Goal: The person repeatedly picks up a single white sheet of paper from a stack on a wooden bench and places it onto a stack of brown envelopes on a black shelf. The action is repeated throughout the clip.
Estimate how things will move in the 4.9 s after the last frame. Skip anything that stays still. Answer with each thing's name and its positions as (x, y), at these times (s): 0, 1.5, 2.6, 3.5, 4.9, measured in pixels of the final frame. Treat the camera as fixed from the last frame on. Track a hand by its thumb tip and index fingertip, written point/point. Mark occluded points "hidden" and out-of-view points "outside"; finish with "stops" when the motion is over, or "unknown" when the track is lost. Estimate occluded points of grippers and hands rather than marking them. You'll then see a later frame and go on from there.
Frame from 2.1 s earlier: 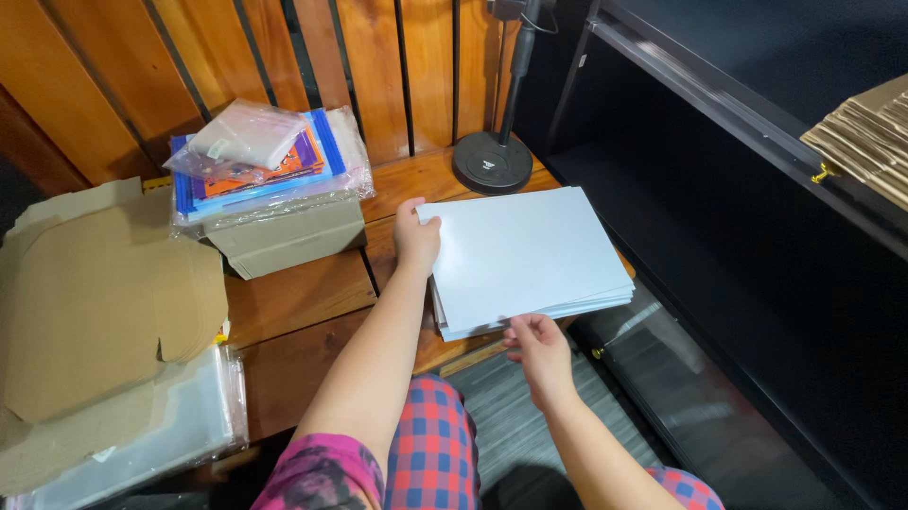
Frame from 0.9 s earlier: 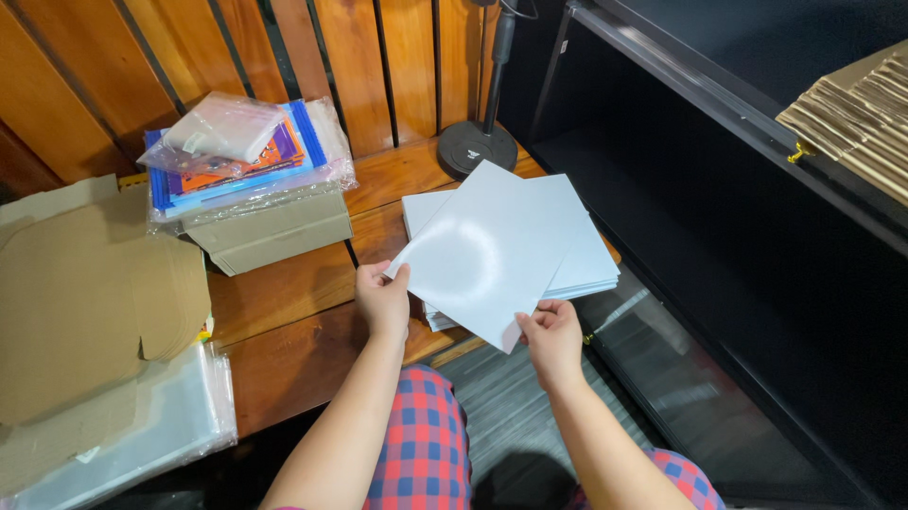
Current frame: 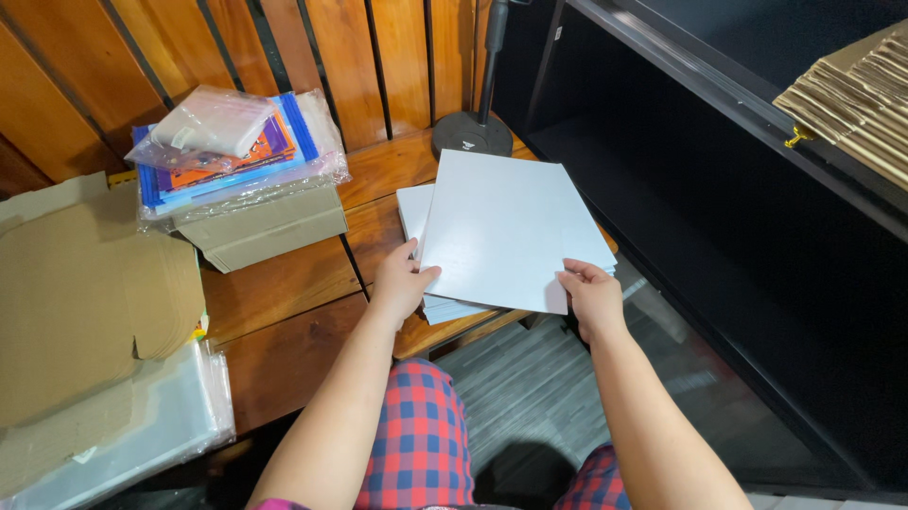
white sheet of paper: (497, 231) (509, 200) outside outside outside
left hand: (436, 268)/(410, 242) (460, 259)/(437, 203) outside outside outside
right hand: (565, 274)/(569, 263) (577, 270)/(585, 241) outside outside outside

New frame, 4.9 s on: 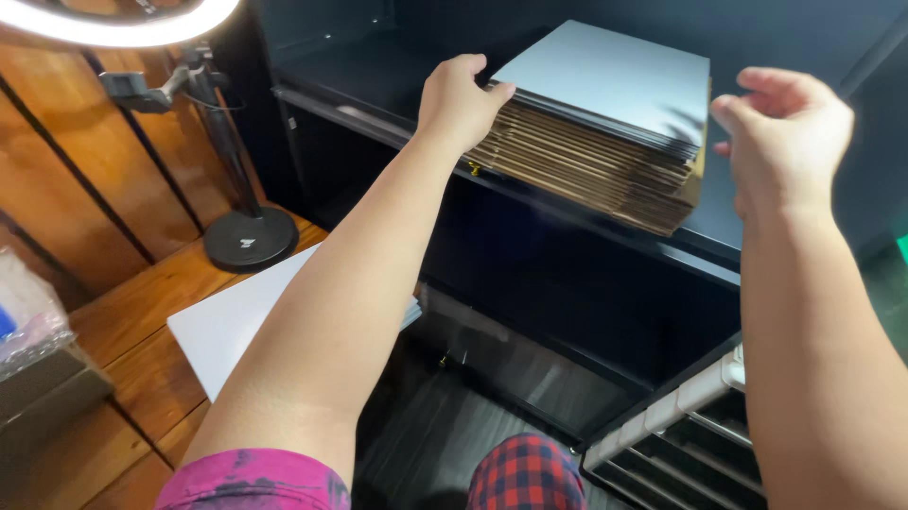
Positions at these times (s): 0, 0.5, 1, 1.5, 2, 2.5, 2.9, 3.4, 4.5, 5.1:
white sheet of paper: (248, 315) (248, 315) (248, 315) (248, 315) (248, 315) (248, 315) (248, 315) (248, 315) (271, 325) (274, 325)
left hand: (510, 85)/(478, 56) (298, 291)/(295, 280) (237, 378)/(210, 363) (234, 381)/(198, 366) (232, 383)/(200, 368) (223, 366)/(202, 353) (220, 338)/(184, 311) (217, 337)/(185, 309) (159, 302)/(170, 295) (172, 311)/(169, 301)
right hand: (719, 100)/(737, 77) (490, 214)/(493, 207) (342, 352)/(344, 327) (331, 363)/(334, 335) stops

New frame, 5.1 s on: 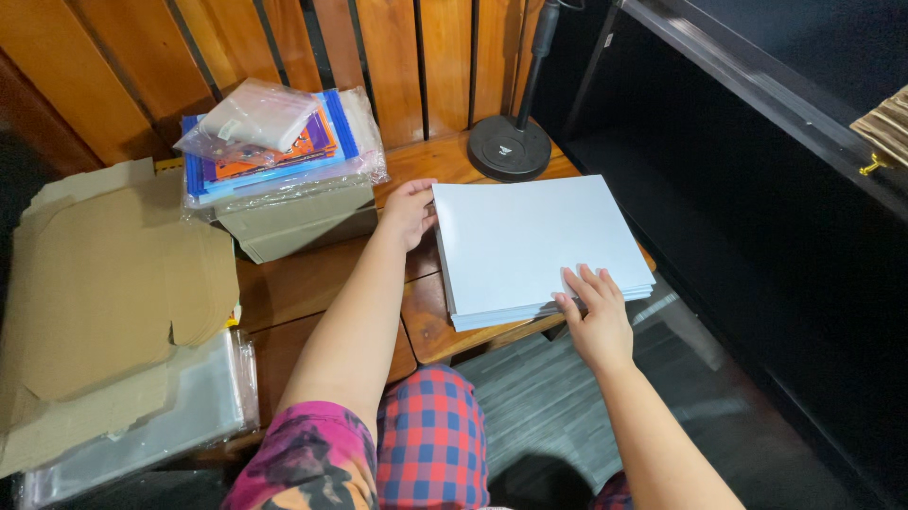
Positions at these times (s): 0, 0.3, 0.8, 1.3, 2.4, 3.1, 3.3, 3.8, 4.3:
white sheet of paper: (536, 241) (541, 239) (543, 242) (524, 246) (527, 244) (533, 241) (530, 236) (578, 179) (872, 52)
left hand: (437, 188)/(437, 179) (440, 176)/(442, 173) (460, 191)/(454, 173) (440, 231)/(425, 227) (464, 271)/(442, 271) (463, 266)/(446, 267) (470, 252)/(455, 238) (518, 246)/(487, 172) (780, 124)/(765, 24)
right hand: (556, 297)/(566, 273) (555, 297)/(566, 273) (573, 300)/(606, 303) (545, 299)/(553, 303) (575, 296)/(583, 306) (578, 298)/(580, 301) (577, 300)/(580, 284) (643, 250)/(649, 219) outside

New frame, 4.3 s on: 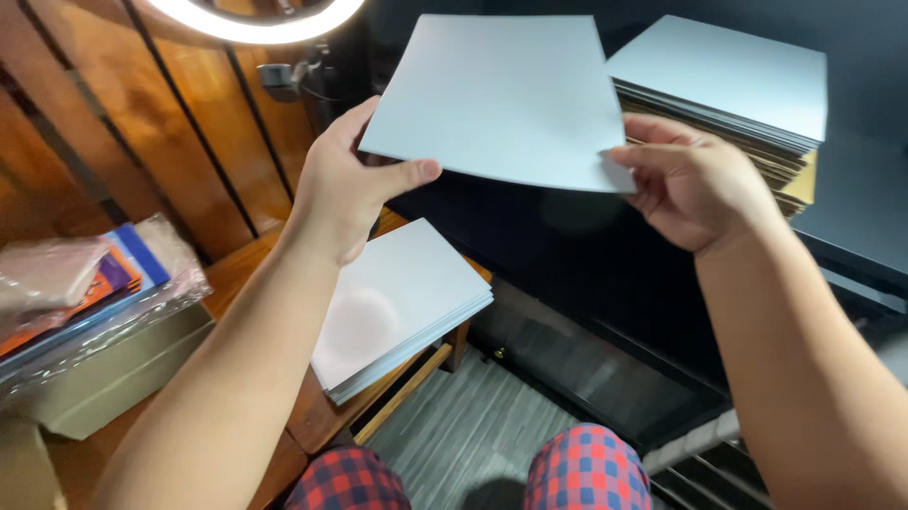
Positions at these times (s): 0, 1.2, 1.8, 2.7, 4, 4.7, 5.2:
white sheet of paper: (501, 102) (744, 49) (740, 58) (725, 69) (713, 82) hidden hidden
left hand: (439, 168)/(414, 104) (653, 76)/(614, 33) (650, 83)/(614, 45) (648, 85)/(606, 52) (354, 328)/(350, 318) (328, 351)/(319, 339) (329, 353)/(283, 332)
right hand: (618, 152)/(616, 118) (819, 96)/(833, 75) (821, 98)/(832, 79) (810, 104)/(827, 99) (479, 289)/(482, 272) (424, 332)/(426, 309) (423, 331)/(426, 309)

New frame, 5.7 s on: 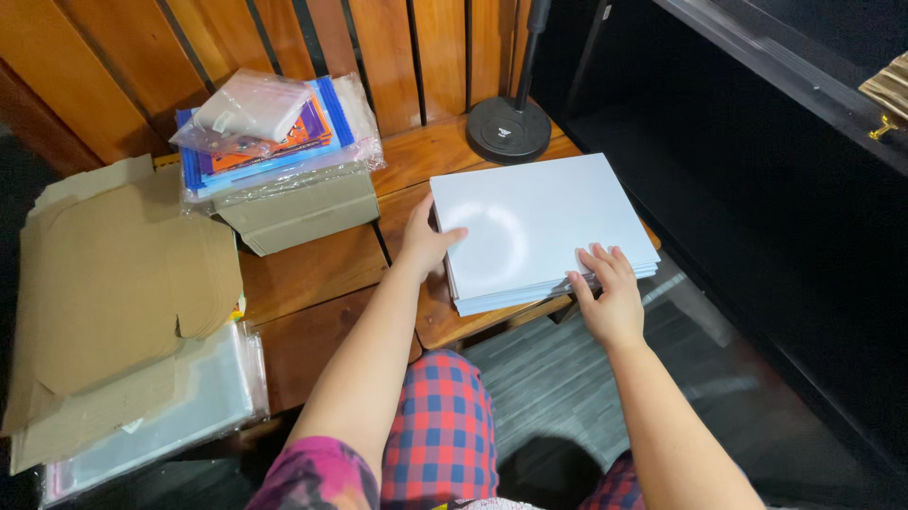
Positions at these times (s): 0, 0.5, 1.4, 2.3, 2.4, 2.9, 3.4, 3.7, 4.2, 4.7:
left hand: (466, 233)/(430, 197) (464, 216)/(429, 180) (454, 190)/(447, 175) (443, 233)/(435, 230) (443, 238)/(434, 231) (465, 244)/(440, 238) (460, 246)/(453, 225) (460, 247)/(453, 225) (461, 246)/(453, 224) (452, 235)/(441, 222)
right hand: (569, 276)/(580, 254) (571, 277)/(582, 255) (555, 279)/(560, 292) (563, 281)/(576, 277) (570, 279)/(580, 280) (579, 270)/(599, 270) (577, 273)/(581, 255) (576, 273)/(581, 254) (575, 271)/(582, 254) (582, 270)/(599, 264)

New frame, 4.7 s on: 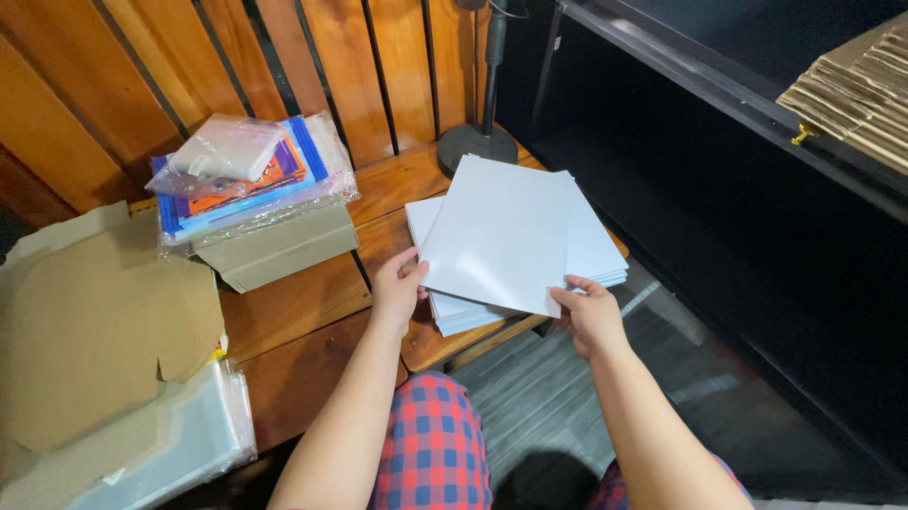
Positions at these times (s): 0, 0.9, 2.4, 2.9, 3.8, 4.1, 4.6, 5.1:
white sheet of paper: (501, 234) (568, 144) outside outside outside outside outside outside
left hand: (425, 262)/(414, 250) (476, 198)/(441, 149) (847, 14)/outside outside outside outside outside (593, 213)/(587, 189)
right hand: (553, 287)/(569, 280) (652, 207)/(657, 184) outside outside outside outside outside (806, 203)/(816, 185)

